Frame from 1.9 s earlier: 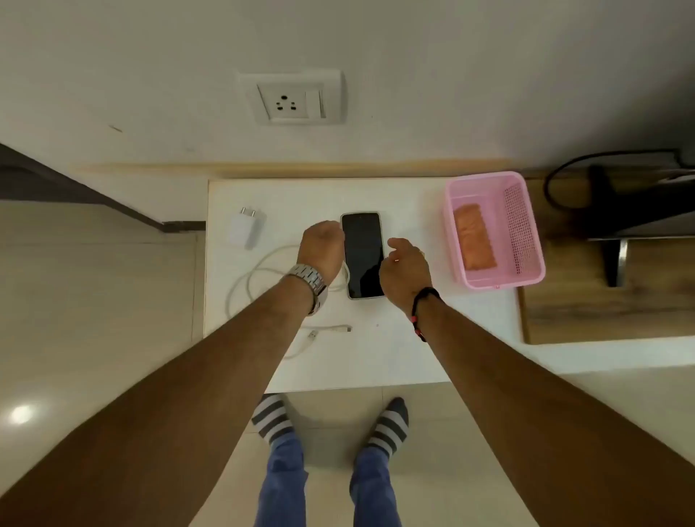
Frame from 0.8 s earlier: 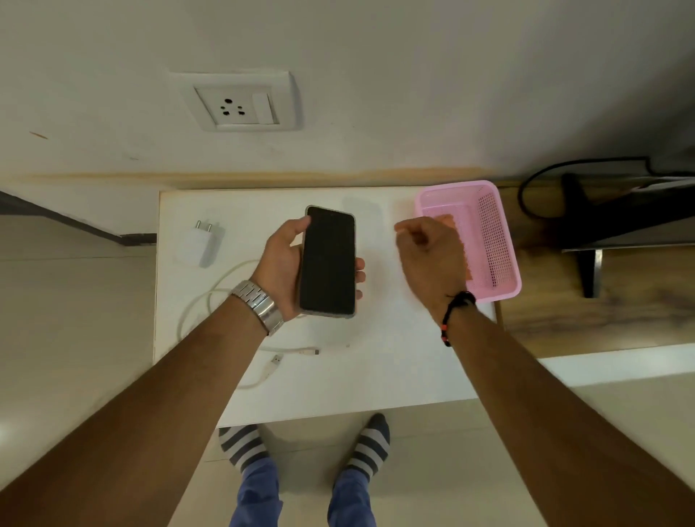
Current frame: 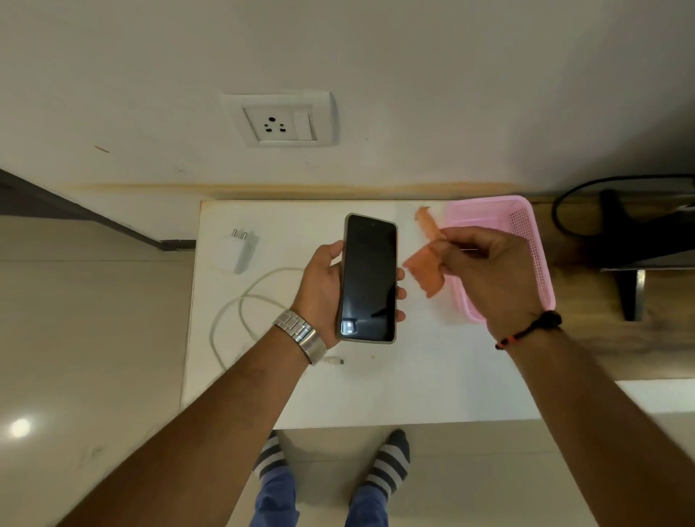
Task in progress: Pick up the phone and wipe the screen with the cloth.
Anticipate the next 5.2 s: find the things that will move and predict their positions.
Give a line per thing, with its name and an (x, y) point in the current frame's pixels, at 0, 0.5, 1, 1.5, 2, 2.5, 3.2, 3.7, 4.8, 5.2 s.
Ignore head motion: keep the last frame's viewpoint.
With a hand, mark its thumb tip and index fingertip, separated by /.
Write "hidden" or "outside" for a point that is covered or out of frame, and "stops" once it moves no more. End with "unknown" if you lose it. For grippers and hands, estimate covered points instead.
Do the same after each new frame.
black smartphone: (368, 279) (372, 276) (375, 292) (371, 297) (355, 287) (352, 279) (345, 264) (351, 272) (330, 253) (342, 268)
orange cleaning cloth: (428, 259) (368, 235) (367, 220) (359, 213) (366, 229) (338, 271) (325, 274) (328, 257) (353, 298) (356, 271)
left hand: (351, 246)/(396, 260) (346, 240)/(377, 259) (351, 256)/(390, 264) (344, 266)/(383, 275) (325, 254)/(365, 262) (319, 249)/(365, 257) (322, 238)/(373, 248) (337, 238)/(378, 249) (281, 230)/(345, 230) (298, 231)/(345, 243)
right hand: (440, 242)/(431, 244) (379, 274)/(367, 245) (388, 257)/(365, 235) (371, 227)/(362, 228) (372, 268)/(359, 256) (348, 317)/(335, 299) (330, 307)/(322, 308) (333, 260)/(322, 258) (366, 371)/(367, 346) (376, 325)/(359, 314)

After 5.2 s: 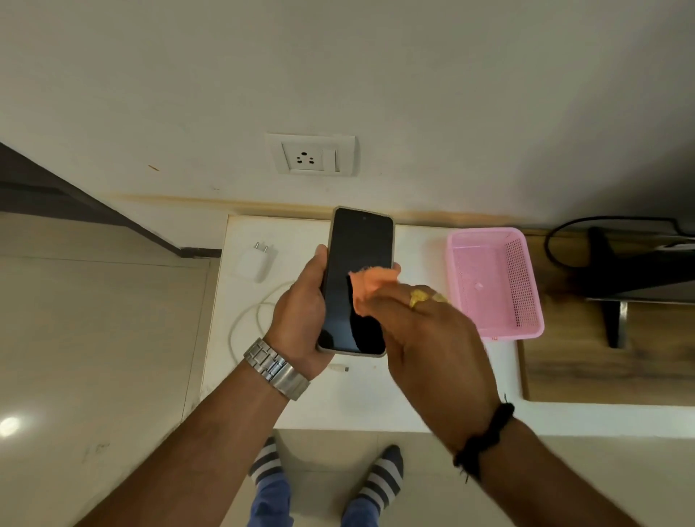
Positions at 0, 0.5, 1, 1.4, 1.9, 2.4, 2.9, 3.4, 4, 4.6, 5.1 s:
black smartphone: (356, 281) (372, 306) (370, 301) (358, 306) (372, 314) (367, 307) (366, 304) (362, 305) (357, 296) (360, 288) (365, 287)
orange cleaning cloth: (370, 285) (395, 232) (372, 245) (392, 244) (381, 232) (369, 240) (340, 280) (368, 242) (359, 307) (372, 286) (341, 290)
left hand: (322, 248)/(359, 260) (342, 271)/(384, 281) (347, 268)/(390, 278) (333, 273)/(382, 277) (349, 277)/(395, 287) (350, 272)/(389, 280) (348, 277)/(377, 296) (340, 270)/(379, 281) (328, 261)/(379, 272) (331, 257)/(378, 267) (343, 257)/(388, 267)
right hand: (385, 330)/(371, 321) (406, 261)/(392, 253) (378, 270)/(362, 269) (403, 265)/(388, 263) (392, 244)/(377, 241) (384, 259)/(365, 258) (340, 319)/(336, 309) (379, 263)/(365, 258) (379, 364)/(352, 340) (385, 321)/(367, 322) (353, 316)/(338, 298)

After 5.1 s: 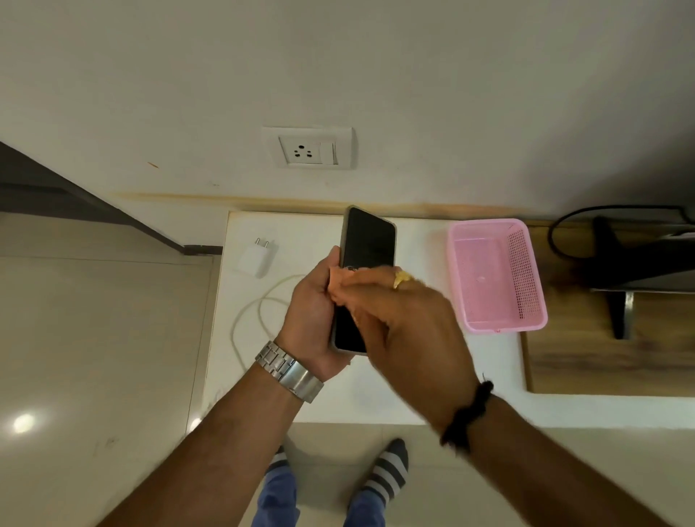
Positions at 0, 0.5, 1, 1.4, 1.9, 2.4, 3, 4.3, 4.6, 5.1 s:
black smartphone: (364, 279) (366, 282) (343, 257) (346, 256) (346, 256) (360, 269) (366, 285) (368, 300) (363, 286) (366, 282)
orange cleaning cloth: (339, 281) (354, 226) (336, 301) (345, 309) (358, 321) (370, 280) (387, 219) (352, 241) (332, 276) (355, 223)
left hand: (341, 249)/(388, 259) (347, 248)/(385, 251) (311, 231)/(364, 236) (313, 232)/(366, 236) (310, 232)/(367, 234) (320, 241)/(366, 249) (331, 253)/(381, 260) (346, 268)/(383, 272) (340, 256)/(378, 265) (347, 247)/(382, 252)
right hand: (352, 308)/(336, 290) (368, 230)/(349, 222) (350, 343)/(346, 311) (369, 364)/(352, 326) (379, 375)/(365, 336) (389, 309)/(375, 306) (412, 241)/(386, 231) (363, 244)/(346, 251) (338, 297)/(326, 286) (367, 239)/(351, 236)

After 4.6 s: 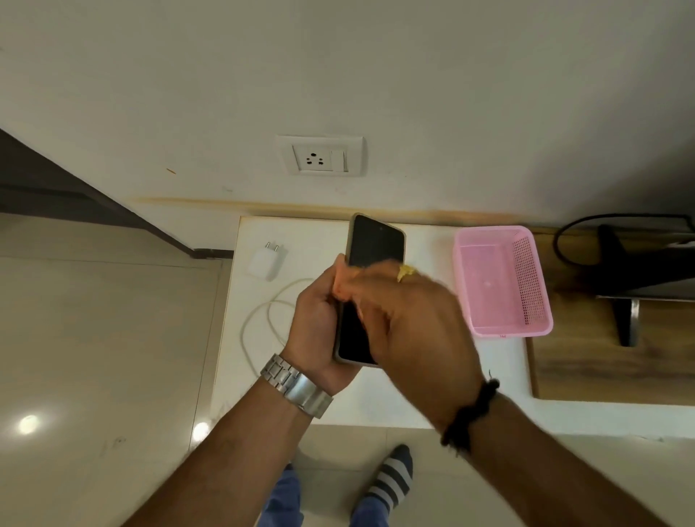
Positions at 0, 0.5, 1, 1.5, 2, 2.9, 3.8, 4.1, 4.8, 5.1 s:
black smartphone: (371, 289) (375, 285) (373, 276) (371, 274) (369, 267) (364, 273) (377, 289) (377, 282) (389, 306) (379, 303)
orange cleaning cloth: (343, 278) (366, 228) (367, 284) (385, 257) (356, 312) (342, 293) (383, 303) (371, 323) (373, 225) (411, 230)
left hand: (350, 259)/(386, 268) (357, 251)/(390, 256) (341, 249)/(389, 256) (343, 244)/(388, 247) (336, 241)/(386, 245) (338, 248)/(392, 258) (341, 258)/(393, 268) (340, 258)/(390, 265) (363, 273)/(403, 279) (348, 269)/(398, 275)
right hand: (349, 298)/(337, 288) (377, 243)/(361, 240) (382, 313)/(359, 302) (400, 270)/(383, 273) (377, 386)/(370, 341) (351, 326)/(345, 309) (405, 344)/(382, 326) (386, 380)/(365, 351) (384, 234)/(367, 236) (425, 241)/(411, 239)

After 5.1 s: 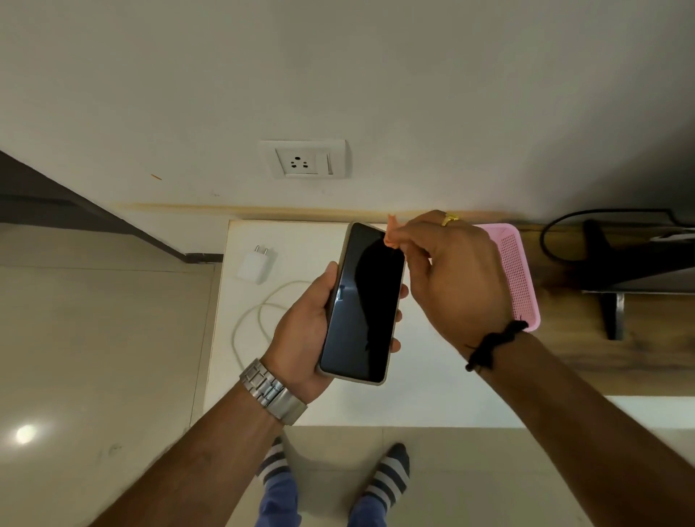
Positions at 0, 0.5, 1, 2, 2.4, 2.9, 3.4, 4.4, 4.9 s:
black smartphone: (364, 304) (371, 305) (361, 281) (363, 282) (359, 276) (367, 291) (373, 301) (372, 293) (366, 283)
orange cleaning cloth: (392, 231) (360, 224) (335, 293) (342, 319) (335, 324) (346, 284) (387, 236) (356, 275) (352, 290)
left hand: (332, 271)/(382, 276) (352, 271)/(388, 277) (333, 257)/(376, 265) (330, 255)/(373, 259) (327, 252)/(375, 254) (342, 262)/(383, 271) (343, 271)/(386, 277) (347, 263)/(381, 268) (337, 257)/(384, 267)
right hand: (406, 242)/(392, 241) (376, 232)/(358, 234) (342, 334)/(332, 314) (349, 340)/(350, 338) (370, 324)/(354, 308) (349, 311)/(340, 305) (403, 246)/(386, 242) (368, 286)/(352, 293) (360, 315)/(349, 307)

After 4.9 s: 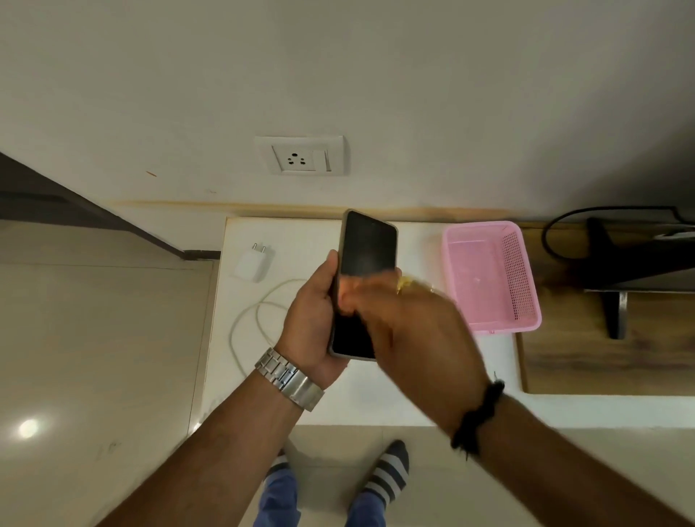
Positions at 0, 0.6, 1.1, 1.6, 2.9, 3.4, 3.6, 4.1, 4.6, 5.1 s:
black smartphone: (364, 284) (363, 276) (350, 265) (375, 282) (363, 277) (368, 267) (370, 272) (374, 272) (393, 272) (390, 260)
orange cleaning cloth: (349, 292) (387, 248) (375, 314) (396, 252) (343, 282) (346, 293) (389, 284) (403, 302) (376, 270) (376, 292)
left hand: (334, 257)/(382, 267) (328, 241)/(374, 246) (311, 236)/(367, 235) (341, 249)/(392, 254) (338, 252)/(383, 260) (338, 242)/(384, 250) (337, 245)/(382, 248) (346, 248)/(389, 250) (373, 248)/(410, 256) (364, 236)/(405, 242)
right hand: (356, 318)/(345, 310) (404, 274)/(386, 262) (378, 364)/(381, 327) (413, 277)/(394, 270) (355, 306)/(343, 304) (358, 341)/(347, 316) (403, 323)/(390, 301) (410, 333)/(401, 311) (384, 294)/(370, 289) (389, 339)/(387, 313)

